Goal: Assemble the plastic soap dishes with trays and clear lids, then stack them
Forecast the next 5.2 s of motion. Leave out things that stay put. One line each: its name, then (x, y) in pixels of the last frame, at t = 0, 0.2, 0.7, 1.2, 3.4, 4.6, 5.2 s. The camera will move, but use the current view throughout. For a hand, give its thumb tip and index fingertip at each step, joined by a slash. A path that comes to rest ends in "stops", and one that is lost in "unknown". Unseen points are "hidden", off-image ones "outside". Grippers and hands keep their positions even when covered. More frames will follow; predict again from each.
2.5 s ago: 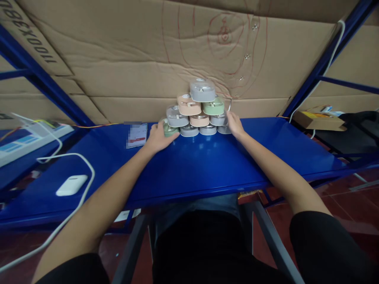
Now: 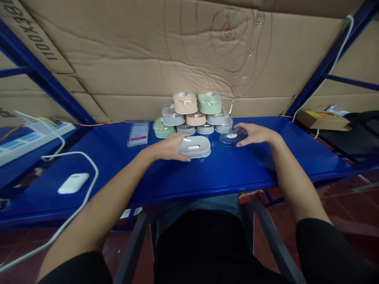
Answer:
gray slotted soap dish: (195, 147) (196, 147) (202, 150) (205, 161) (203, 162) (206, 161) (203, 163)
white soap dish tray: (195, 153) (195, 153) (202, 155) (192, 143) (192, 142) (192, 142) (195, 143)
left hand: (191, 161)/(194, 136) (192, 161)/(194, 134) (200, 166)/(200, 132) (190, 155)/(189, 130) (148, 136)/(120, 125) (206, 175)/(210, 149) (199, 148)/(198, 139)
right hand: (236, 147)/(230, 132) (235, 148)/(229, 131) (202, 164)/(196, 140) (210, 176)/(198, 149) (225, 113)/(225, 123) (220, 153)/(217, 135) (227, 153)/(224, 137)

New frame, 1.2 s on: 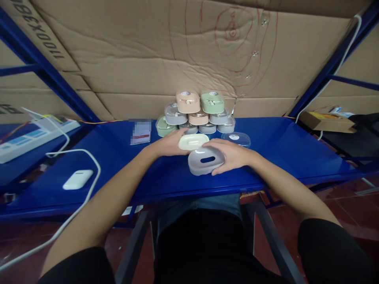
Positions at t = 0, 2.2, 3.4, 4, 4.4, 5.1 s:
clear lid with sticker: (236, 140) (236, 140) (232, 141) (231, 141) (224, 137) (200, 159)
left hand: (192, 154)/(191, 129) (149, 135)/(123, 123) (207, 175)/(211, 149) (200, 147)/(200, 138) (194, 147)/(189, 138) (194, 153)/(192, 138)
right hand: (211, 176)/(199, 149) (227, 113)/(227, 123) (222, 153)/(218, 134) (228, 153)/(226, 137) (218, 151)/(213, 134) (197, 175)/(192, 151)

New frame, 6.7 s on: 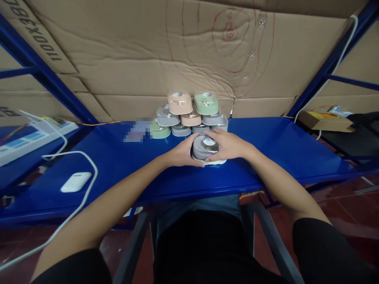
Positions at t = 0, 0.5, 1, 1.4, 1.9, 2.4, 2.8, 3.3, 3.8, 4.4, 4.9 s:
gray slotted soap dish: (206, 149) (204, 148) (203, 149) (203, 148) (204, 147) (204, 148) (207, 147) (206, 148) (206, 150) (251, 127) (236, 122)
clear lid with sticker: (207, 144) (204, 145) (204, 147) (203, 145) (205, 144) (204, 144) (207, 141) (206, 144) (206, 146) (250, 123) (236, 119)
white soap dish tray: (210, 160) (208, 161) (208, 160) (209, 159) (210, 158) (211, 159) (210, 158) (211, 158) (235, 145) (256, 135) hidden
left hand: (205, 167)/(203, 132) (202, 163)/(201, 139) (201, 164)/(201, 142) (201, 163)/(201, 140) (201, 164)/(203, 137) (201, 164)/(203, 136) (200, 163)/(202, 133) (200, 163)/(203, 134) (201, 164)/(203, 135) (198, 154)/(198, 136) (198, 154)/(198, 139)
right hand: (205, 162)/(200, 132) (203, 164)/(197, 136) (204, 165)/(197, 136) (204, 163)/(197, 136) (205, 162)/(196, 137) (206, 161)/(196, 137) (208, 158)/(199, 134) (207, 160)/(196, 137) (208, 164)/(198, 136) (243, 133)/(258, 122) (231, 131)/(245, 118)

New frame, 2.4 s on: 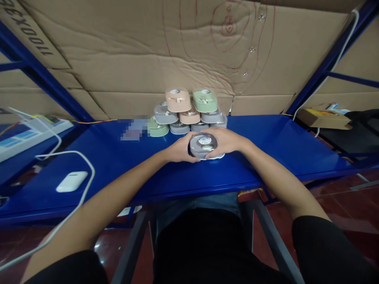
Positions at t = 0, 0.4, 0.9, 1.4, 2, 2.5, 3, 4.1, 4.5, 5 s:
gray slotted soap dish: (204, 146) (207, 144) (205, 146) (205, 148) (251, 124) (235, 120) stops
clear lid with sticker: (204, 142) (207, 139) (205, 141) (205, 144) (250, 120) (235, 117) stops
white soap dish tray: (210, 157) (210, 156) (211, 155) (235, 143) (255, 133) hidden hidden hidden hidden hidden
green slotted soap dish: (205, 102) (205, 102) (205, 102) (205, 102) (205, 102) (205, 102) (205, 102) (210, 100) (205, 140) (202, 145)
clear lid with sticker: (205, 95) (205, 95) (205, 95) (205, 95) (205, 95) (205, 95) (205, 95) (211, 94) (204, 132) (203, 140)
left hand: (200, 161)/(202, 134) (200, 161)/(201, 130) (200, 161)/(202, 131) (201, 162)/(202, 133) (197, 152)/(198, 133) (197, 152)/(198, 137) (197, 153)/(198, 137) (198, 153)/(199, 139) (194, 150)/(195, 126) (198, 159)/(198, 133)
right hand: (206, 159)/(196, 135) (208, 156)/(198, 132) (207, 158)/(195, 135) (208, 162)/(197, 134) (242, 130)/(258, 119) (230, 129)/(245, 116) (228, 128)/(240, 114) (204, 106)/(215, 86) (212, 149)/(203, 126) (204, 155)/(199, 130)

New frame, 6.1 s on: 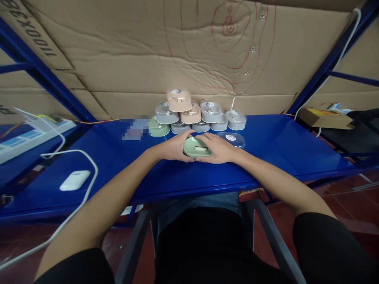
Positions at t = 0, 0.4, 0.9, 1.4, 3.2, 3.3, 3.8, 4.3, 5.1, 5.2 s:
green slotted soap dish: (197, 148) (204, 147) (201, 161) (201, 161) (204, 141) (206, 141) (205, 146) (201, 143) stops
clear lid with sticker: (232, 140) (232, 140) (232, 140) (223, 134) (207, 135) (209, 135) (206, 140) stops
white soap dish tray: (198, 152) (183, 144) (190, 140) (191, 141) hidden (206, 155) stops
left hand: (194, 163)/(197, 133) (188, 157)/(192, 131) (188, 152)/(187, 135) (187, 152)/(188, 134) (196, 158)/(198, 132) (197, 159)/(199, 133) (200, 160)/(202, 134) (200, 156)/(199, 136) stops
right hand: (195, 161)/(193, 140) (204, 162)/(196, 134) (203, 169)/(196, 142) (222, 147)/(218, 128) (206, 158)/(197, 124) (209, 156)/(200, 124) (206, 160)/(197, 131) (201, 159)/(195, 131) (204, 157)/(194, 133) (204, 157)/(194, 134)

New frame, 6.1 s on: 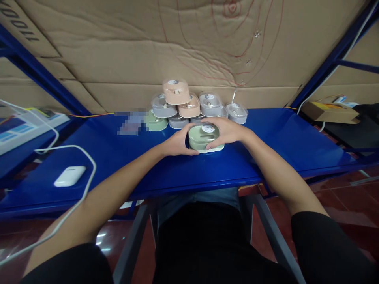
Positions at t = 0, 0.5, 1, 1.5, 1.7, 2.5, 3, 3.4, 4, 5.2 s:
green slotted soap dish: (204, 138) (204, 139) (202, 140) (228, 140) (257, 130) (253, 114) stops
clear lid with sticker: (205, 132) (205, 133) (203, 135) (228, 134) (257, 125) (253, 110) stops
gray slotted soap dish: (211, 106) (211, 106) (211, 106) (211, 106) (211, 106) (211, 106) (211, 106) (215, 106) (203, 142) (195, 141)
clear lid with sticker: (211, 100) (211, 100) (211, 100) (211, 100) (211, 100) (211, 100) (211, 100) (216, 101) (203, 137) (233, 134)
left hand: (200, 155)/(200, 125) (199, 155)/(200, 125) (201, 153)/(201, 127) (199, 151)/(200, 130) (198, 150)/(199, 131) (199, 151)/(200, 133) (199, 150)/(200, 133) (200, 150)/(201, 133) (197, 153)/(197, 128) (193, 155)/(197, 127)
right hand: (206, 148)/(196, 125) (206, 150)/(196, 129) (203, 154)/(194, 128) (231, 153)/(228, 136) (253, 139)/(260, 132) (252, 125)/(260, 112) (208, 108)/(220, 97) (211, 111)/(222, 100) (213, 152)/(200, 130) (196, 155)/(191, 129)

